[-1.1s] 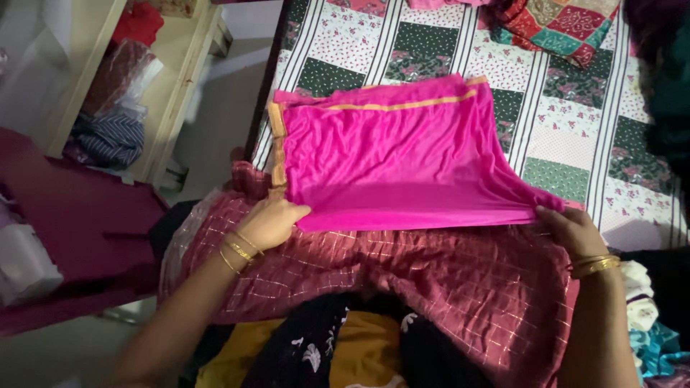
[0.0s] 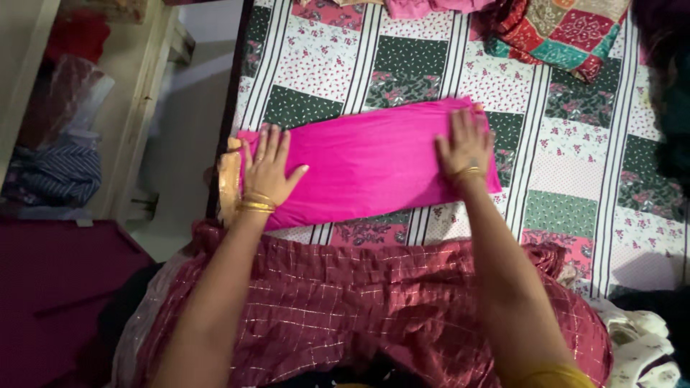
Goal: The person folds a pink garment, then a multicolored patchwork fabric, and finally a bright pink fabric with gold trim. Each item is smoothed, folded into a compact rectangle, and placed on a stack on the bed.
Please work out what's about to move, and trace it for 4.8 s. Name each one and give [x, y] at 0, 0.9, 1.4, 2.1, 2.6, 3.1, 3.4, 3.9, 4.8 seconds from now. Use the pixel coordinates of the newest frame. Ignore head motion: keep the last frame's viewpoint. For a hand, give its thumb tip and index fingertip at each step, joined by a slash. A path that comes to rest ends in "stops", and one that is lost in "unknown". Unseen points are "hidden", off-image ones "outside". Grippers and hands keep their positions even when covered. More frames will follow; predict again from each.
bright pink fabric with gold trim: [364, 164] [394, 180] [420, 189] [354, 179] [379, 160] [615, 44] outside [613, 20] [613, 20]
left hand: [309, 164]/[289, 130] [295, 193]/[283, 190] [400, 177]/[383, 153] [332, 205]/[315, 168] [325, 193]/[312, 163] [425, 175]/[410, 143] [423, 167]/[414, 131] [413, 170]/[405, 135] [493, 243]/[496, 235]
right hand: [435, 134]/[455, 107] [495, 144]/[499, 136] [485, 159]/[484, 150] [335, 185]/[349, 146] [362, 169]/[368, 143] [594, 75]/[596, 59] [577, 35]/[573, 21] [523, 163]/[520, 148] outside

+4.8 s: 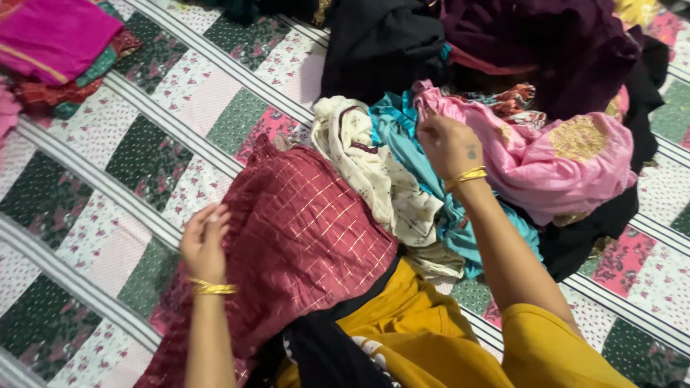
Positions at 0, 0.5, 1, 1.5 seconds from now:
cream patterned garment: [375, 178] [404, 181] [292, 245] [288, 232]
left hand: [214, 217]/[215, 208] [234, 236]/[240, 224] [47, 368]/[65, 324] [5, 387]/[10, 378]
right hand: [420, 134]/[423, 129] [320, 119]/[324, 123] outside [200, 353]/[184, 335]

